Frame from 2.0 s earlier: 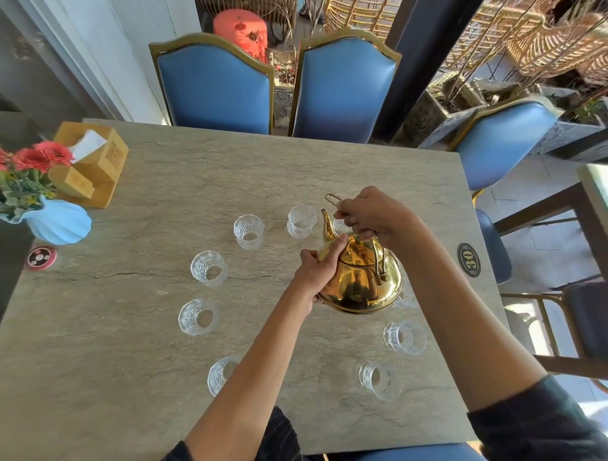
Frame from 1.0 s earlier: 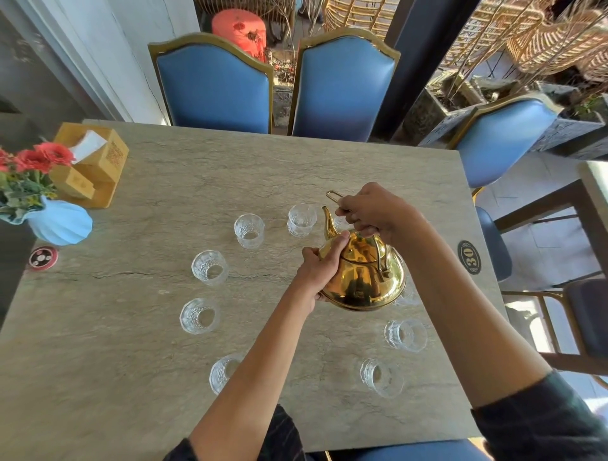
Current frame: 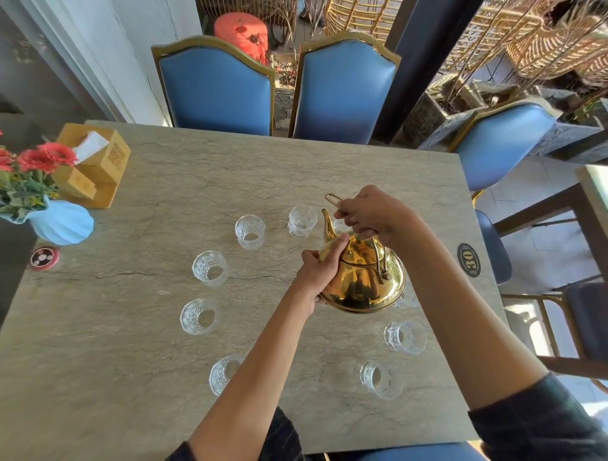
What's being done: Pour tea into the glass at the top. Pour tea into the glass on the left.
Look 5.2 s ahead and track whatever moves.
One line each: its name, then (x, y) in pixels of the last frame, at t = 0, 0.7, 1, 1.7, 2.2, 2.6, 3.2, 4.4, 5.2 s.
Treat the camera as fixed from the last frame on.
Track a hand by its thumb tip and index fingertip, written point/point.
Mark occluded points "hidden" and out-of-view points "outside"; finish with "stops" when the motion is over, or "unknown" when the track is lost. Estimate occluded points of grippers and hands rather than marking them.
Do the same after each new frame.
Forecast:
gold metal teapot: (362, 274) (362, 274) (362, 274) (350, 267) (313, 275) (302, 281) (308, 281) stops
left hand: (347, 233)/(326, 258) (347, 234)/(326, 258) (346, 234)/(326, 258) (339, 231)/(317, 246) (296, 241)/(279, 259) (280, 246)/(268, 271) (285, 242)/(275, 271) (287, 244)/(276, 272) (280, 240)/(280, 272)
right hand: (342, 209)/(336, 220) (342, 210)/(336, 220) (342, 209)/(337, 220) (337, 209)/(332, 223) (288, 219)/(288, 236) (269, 223)/(266, 234) (273, 221)/(270, 232) (272, 221)/(270, 231) (271, 219)/(268, 227)

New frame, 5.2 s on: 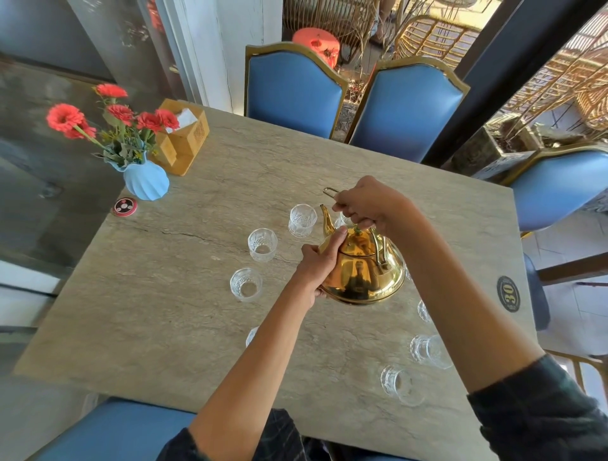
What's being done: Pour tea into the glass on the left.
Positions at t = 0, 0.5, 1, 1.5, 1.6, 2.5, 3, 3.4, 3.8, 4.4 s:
gold metal teapot: (362, 265) (362, 265) (362, 265) (362, 264) (362, 264) (359, 264) (338, 263) (318, 286) (320, 294) (321, 295)
left hand: (345, 222)/(329, 257) (347, 223)/(331, 255) (346, 228)/(326, 254) (347, 223)/(327, 252) (344, 225)/(327, 252) (344, 225)/(327, 252) (335, 227)/(306, 243) (305, 250)/(283, 266) (299, 256)/(284, 276) (297, 257)/(285, 281)
right hand: (341, 202)/(337, 209) (341, 202)/(338, 209) (340, 201)/(337, 211) (338, 200)/(336, 211) (338, 200)/(335, 212) (338, 201)/(334, 212) (330, 206)/(327, 222) (296, 229)/(297, 246) (286, 233)/(288, 247) (284, 236)/(286, 248)

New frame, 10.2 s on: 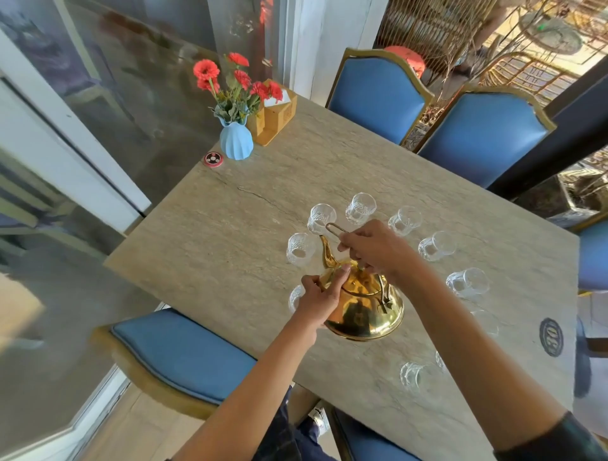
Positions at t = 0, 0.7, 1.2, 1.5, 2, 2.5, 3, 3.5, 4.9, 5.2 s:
gold metal teapot: (362, 301) (365, 304) (368, 305) stops
left hand: (350, 261)/(325, 280) (346, 267)/(326, 288) (350, 265)/(331, 290) (352, 265)/(333, 290) (353, 268)/(335, 291) (352, 271)/(333, 294) (353, 268)/(335, 293) (354, 268)/(336, 294) (349, 269)/(332, 292) (351, 268)/(332, 291)

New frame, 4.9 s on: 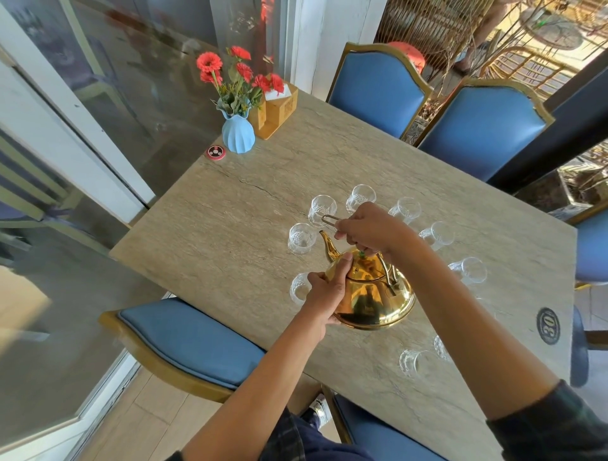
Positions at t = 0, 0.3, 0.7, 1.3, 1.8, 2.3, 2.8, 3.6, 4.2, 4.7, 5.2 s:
gold metal teapot: (371, 290) (371, 290) (370, 288) (349, 290) (355, 338) (378, 368) (381, 365) stops
left hand: (349, 254)/(332, 278) (350, 253)/(332, 277) (349, 253)/(333, 278) (344, 254)/(315, 268) (345, 306)/(319, 310) (362, 328)/(335, 339) (361, 327)/(339, 339) (360, 324)/(337, 341) (360, 322)/(338, 337) (358, 320)/(337, 336) (359, 327)/(338, 338)
right hand: (342, 228)/(340, 242) (341, 227)/(340, 242) (342, 227)/(340, 240) (340, 232)/(338, 250) (344, 279)/(344, 303) (354, 300)/(351, 320) (352, 300)/(351, 318) (347, 300)/(347, 317) stops

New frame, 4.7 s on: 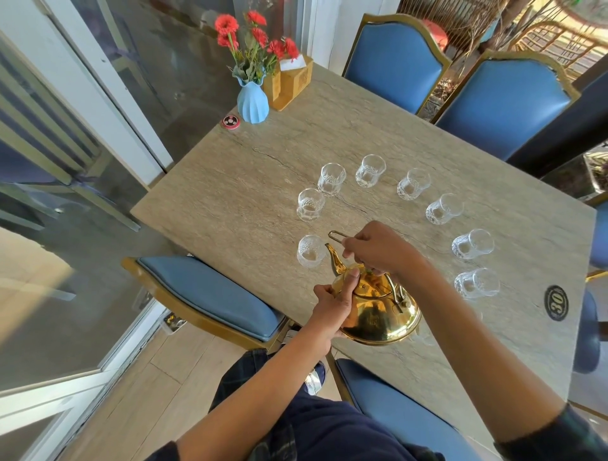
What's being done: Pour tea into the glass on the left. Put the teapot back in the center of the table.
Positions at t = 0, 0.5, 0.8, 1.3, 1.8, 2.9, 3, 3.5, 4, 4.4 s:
gold metal teapot: (376, 304) (377, 306) (377, 306) (379, 308) (381, 307) (378, 309) (378, 309) (373, 309) (359, 301) (353, 291)
left hand: (359, 267)/(339, 290) (359, 271)/(340, 291) (358, 270)/(340, 291) (360, 270)/(342, 291) (361, 271)/(344, 292) (358, 272)/(341, 293) (357, 272)/(340, 293) (357, 273)/(339, 293) (351, 268)/(326, 281) (361, 267)/(328, 255)
right hand: (347, 242)/(348, 260) (347, 244)/(347, 260) (346, 245)/(348, 262) (347, 244)/(348, 262) (350, 244)/(350, 261) (346, 246)/(347, 264) (346, 246)/(347, 264) (343, 248)/(350, 265) (342, 248)/(345, 268) (364, 247)/(355, 262)

